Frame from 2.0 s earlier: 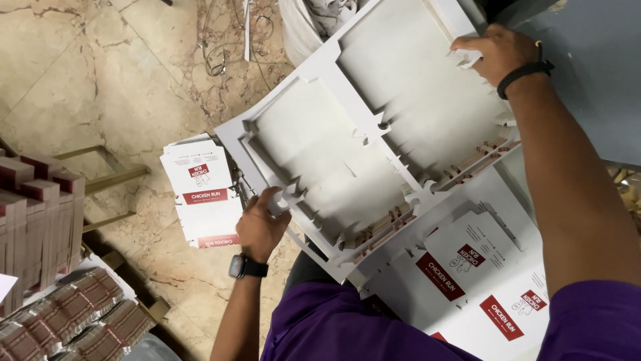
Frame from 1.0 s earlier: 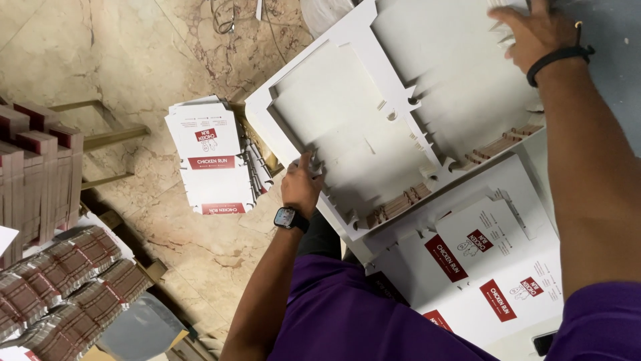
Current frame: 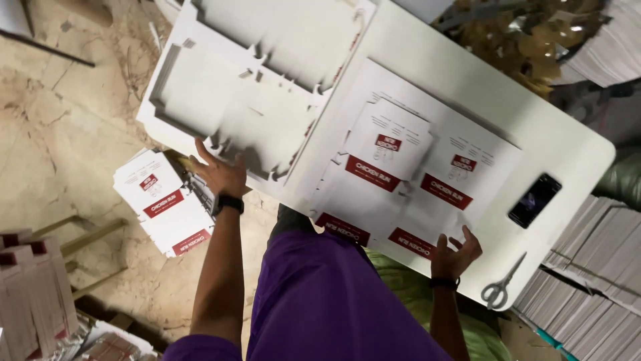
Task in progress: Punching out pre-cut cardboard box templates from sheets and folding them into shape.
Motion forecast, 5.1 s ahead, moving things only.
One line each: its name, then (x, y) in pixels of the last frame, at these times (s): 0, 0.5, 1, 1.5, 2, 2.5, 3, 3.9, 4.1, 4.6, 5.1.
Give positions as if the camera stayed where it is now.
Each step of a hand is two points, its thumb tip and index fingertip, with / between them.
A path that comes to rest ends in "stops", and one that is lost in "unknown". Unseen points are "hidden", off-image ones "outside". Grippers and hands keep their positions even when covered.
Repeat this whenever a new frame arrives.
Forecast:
punched-out Chicken Run box template: (373, 172) (373, 172) (374, 173) (313, 178) outside (130, 249) (160, 196) stops
printed Chicken Run cardboard sheets: (413, 175) (413, 175) (413, 175) (413, 175) (413, 175) (413, 175) (413, 175) (413, 175) (419, 169) (412, 168) (401, 165)
left hand: (239, 156)/(197, 140) (329, 203)/(302, 207) (357, 223)/(354, 225) (250, 235)/(254, 222) outside (69, 303)/(77, 297) (149, 281)/(169, 283) (291, 218)/(291, 210) (324, 197)/(320, 181) (316, 182)/(305, 170) (315, 181)/(305, 168)
right hand: (442, 238)/(464, 228) (456, 263)/(473, 254) (464, 269)/(477, 260) (450, 273)/(459, 265) (370, 269)/(377, 258) (338, 282)/(340, 272) (344, 282)/(347, 277) (420, 294)/(425, 287) (449, 285)/(456, 279) (448, 266)/(463, 260) (435, 261)/(453, 253)

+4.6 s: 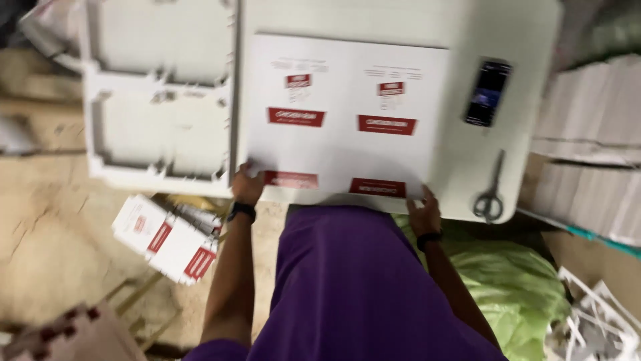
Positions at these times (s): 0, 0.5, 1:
printed Chicken Run cardboard sheets: (343, 120) (327, 122) (334, 122)

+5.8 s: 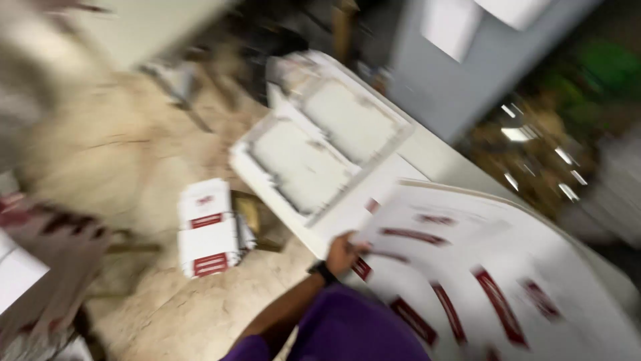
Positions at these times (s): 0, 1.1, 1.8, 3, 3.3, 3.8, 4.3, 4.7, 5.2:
stack of pre-cut Chicken Run sheets: (476, 281) (421, 265) (410, 261) (405, 260) (406, 261) (402, 262) (416, 264) stops
left hand: (373, 248)/(368, 240) (346, 240)/(339, 227) (400, 329)/(390, 331) (394, 337)/(390, 338) (392, 339)/(388, 340) (397, 340)/(382, 345) outside/(467, 338) (416, 354)/(466, 337) (423, 352)/(473, 339)
right hand: (459, 346)/(470, 346) (466, 324)/(470, 335) (451, 343)/(474, 340) (402, 336)/(414, 286) (403, 335)/(417, 285) outside outside outside outside

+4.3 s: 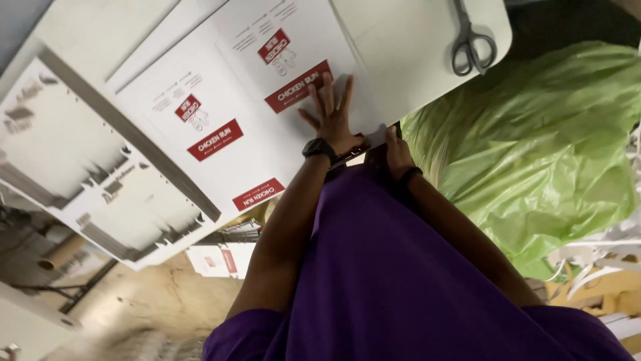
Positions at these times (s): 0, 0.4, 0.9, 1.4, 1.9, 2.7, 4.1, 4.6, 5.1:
left hand: (364, 142)/(349, 77) (354, 141)/(349, 76) (351, 138)/(350, 72) (353, 136)/(348, 72) (354, 134)/(347, 73) (361, 130)/(344, 74) (324, 123)/(302, 97) (314, 69)/(278, 47) (320, 31)/(244, 22)
right hand: (390, 125)/(377, 142) (388, 127)/(376, 145) (389, 127)/(377, 151) (389, 130)/(377, 155) (388, 128)/(380, 154) (361, 130)/(369, 148) (333, 51)/(346, 21) (328, 34)/(346, 18) (328, 17)/(340, 21)

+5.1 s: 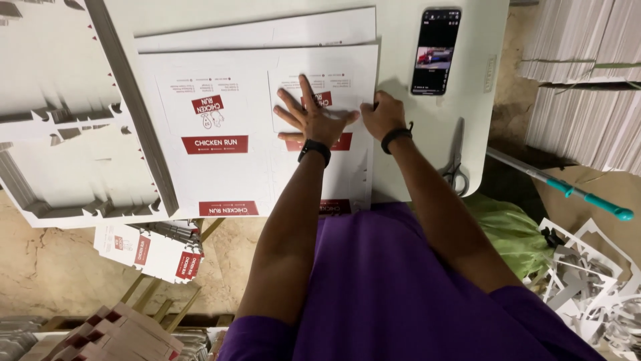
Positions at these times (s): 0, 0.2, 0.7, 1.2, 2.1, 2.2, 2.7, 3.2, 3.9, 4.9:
left hand: (358, 115)/(303, 74) (355, 115)/(299, 76) (359, 108)/(299, 77) (356, 107)/(299, 76) (356, 140)/(320, 83) (358, 154)/(332, 90) (358, 155)/(332, 92) (359, 154)/(330, 101) (341, 150)/(332, 89) (277, 75)/(270, 55)
right hand: (366, 104)/(373, 112) (358, 111)/(369, 119) (358, 64)/(377, 73) (337, 64)/(352, 52) (357, 93)/(361, 101) (355, 96)/(359, 104) (362, 95)/(351, 123) (353, 98)/(359, 132) (348, 104)/(339, 115) (357, 117)/(376, 107)

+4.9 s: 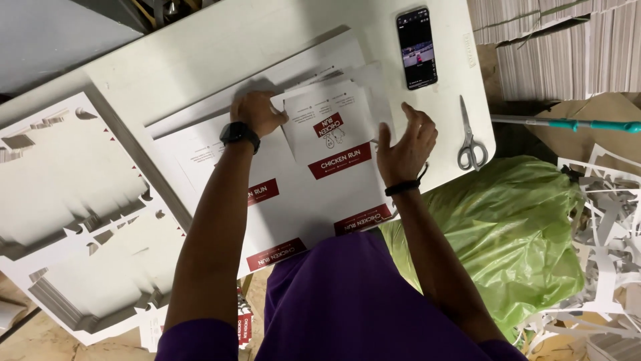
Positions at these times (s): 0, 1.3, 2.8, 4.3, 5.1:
stack of pre-cut Chicken Run sheets: (288, 175) (242, 195) (286, 181) (295, 187) (290, 189)
left hand: (286, 117)/(273, 103) (283, 193)/(286, 210) (300, 249)/(298, 255) (313, 249)/(316, 250) (340, 234)/(333, 240)
right hand: (381, 127)/(395, 113) (311, 172)/(324, 184) (316, 221)/(337, 222) (329, 240)/(338, 234) (332, 250)/(354, 241)

